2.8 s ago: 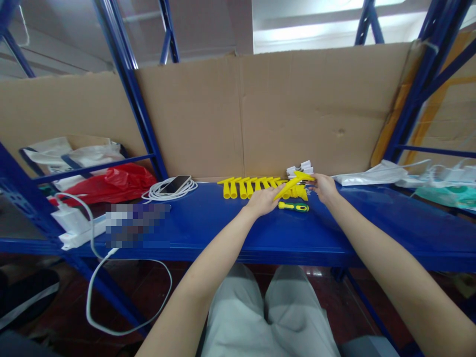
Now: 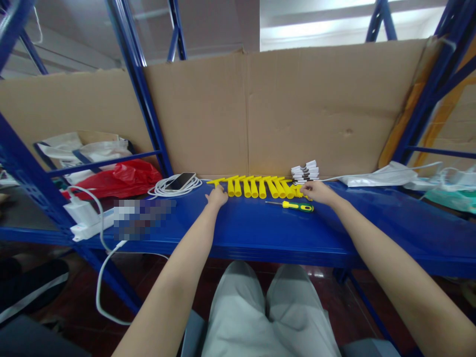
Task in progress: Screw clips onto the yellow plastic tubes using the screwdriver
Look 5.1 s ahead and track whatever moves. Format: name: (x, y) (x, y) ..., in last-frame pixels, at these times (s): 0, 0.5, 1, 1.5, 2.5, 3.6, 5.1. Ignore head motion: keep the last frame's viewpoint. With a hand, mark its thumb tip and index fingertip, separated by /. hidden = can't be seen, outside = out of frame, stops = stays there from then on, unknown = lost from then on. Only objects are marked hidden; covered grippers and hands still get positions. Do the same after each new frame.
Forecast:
yellow T-shaped plastic tube handle: (218, 185) (220, 184) (221, 179) (224, 161) (217, 161) (236, 186) (248, 193)
yellow and green screwdriver: (297, 206) (297, 206) (297, 206) (297, 206) (297, 206) (297, 206) (324, 203)
left hand: (225, 193)/(225, 190) (219, 192)/(220, 188) (218, 187)/(213, 181) (220, 172)/(216, 169) (229, 172)/(221, 165) (240, 184)/(237, 176) (251, 196)/(253, 186)
right hand: (301, 190)/(303, 195) (301, 191)/(303, 196) (301, 191)/(303, 196) (301, 191)/(302, 196) (301, 191)/(303, 197) (301, 192)/(302, 198) (321, 205)/(316, 204)

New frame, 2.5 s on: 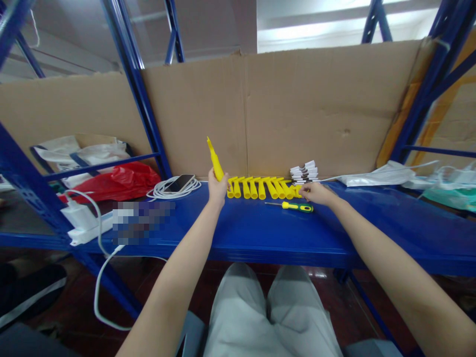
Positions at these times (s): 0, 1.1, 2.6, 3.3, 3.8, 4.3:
yellow T-shaped plastic tube handle: (216, 163) (235, 188) (247, 194) stops
yellow and green screwdriver: (297, 206) (297, 206) (323, 204) (345, 204) stops
left hand: (228, 173)/(220, 166) (240, 186)/(236, 177) (250, 197)/(252, 187) stops
right hand: (300, 192)/(302, 197) (300, 193)/(301, 198) (321, 206)/(316, 204) (336, 195)/(332, 199) (322, 187)/(335, 191) (323, 186)/(333, 189)

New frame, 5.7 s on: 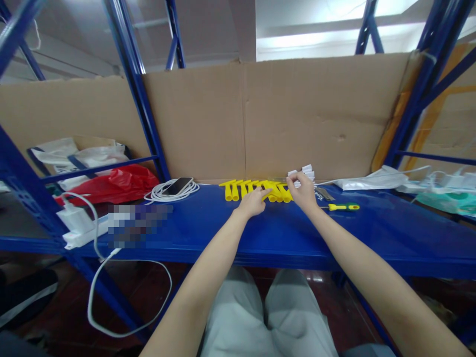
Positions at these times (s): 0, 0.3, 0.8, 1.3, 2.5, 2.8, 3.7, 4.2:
flat metal blade: (291, 183) (275, 187) (273, 184) (274, 183) (287, 201) (283, 195) stops
left hand: (261, 201)/(271, 189) (261, 200)/(269, 183) (260, 201)/(270, 186) (260, 200)/(273, 188) (275, 203)/(284, 196) (273, 202)/(282, 194) stops
right hand: (289, 177)/(290, 183) (280, 187)/(282, 191) (279, 194)/(281, 196) (279, 192)/(279, 193) (280, 191)/(283, 193) (288, 187)/(287, 191) (297, 198)/(300, 194) (301, 197)/(299, 194)

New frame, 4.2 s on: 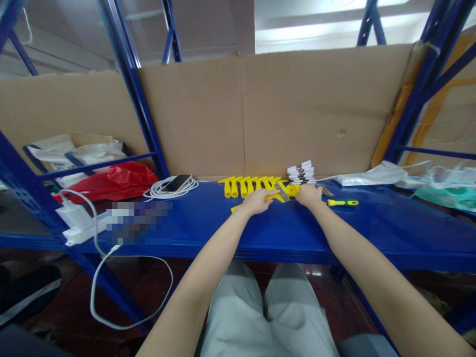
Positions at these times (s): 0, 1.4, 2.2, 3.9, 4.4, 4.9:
yellow plastic clip plate: (295, 189) (288, 185) (277, 191) (278, 195) (278, 197) (279, 198)
right hand: (300, 193)/(299, 190) (288, 183)/(288, 181) (280, 192)/(278, 188) unknown

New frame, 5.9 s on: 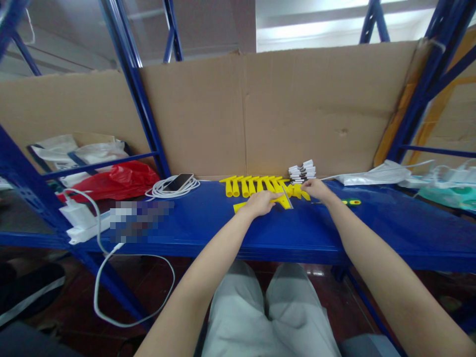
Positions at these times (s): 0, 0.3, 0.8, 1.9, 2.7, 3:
yellow plastic clip plate: (283, 200) (287, 203) (286, 204) (287, 203) (276, 188) (276, 188)
left hand: (274, 203)/(283, 194) (277, 205)/(286, 197) (277, 204)/(287, 197) (277, 202)/(286, 195) (267, 196)/(272, 182) (268, 195)/(273, 182)
right hand: (302, 188)/(300, 190) (287, 189)/(286, 190) (287, 192)/(284, 193) (283, 190)/(284, 186) (277, 193)/(278, 192) (278, 191)/(279, 190)

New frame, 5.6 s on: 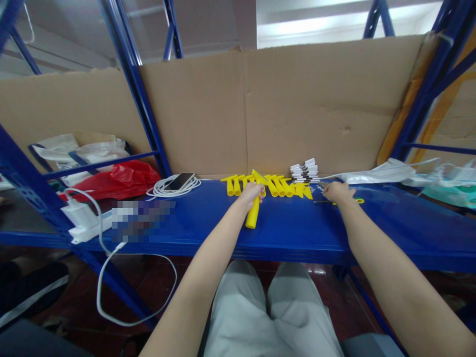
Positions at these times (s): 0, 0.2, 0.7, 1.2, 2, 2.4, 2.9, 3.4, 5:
yellow and green screwdriver: (358, 201) (358, 201) (358, 201) (358, 201) (358, 201) (358, 201) (358, 201) (358, 201) (317, 201)
yellow plastic clip plate: (258, 178) (259, 178) (262, 179) (266, 181) (273, 183) (272, 182) (273, 181) (273, 182) hidden
left hand: (264, 190)/(263, 186) (264, 190)/(262, 186) (267, 191)/(265, 186) (270, 194)/(269, 190) (276, 197)/(275, 194) (274, 193)/(273, 190) (277, 190)/(272, 187) (274, 194)/(273, 189) unknown

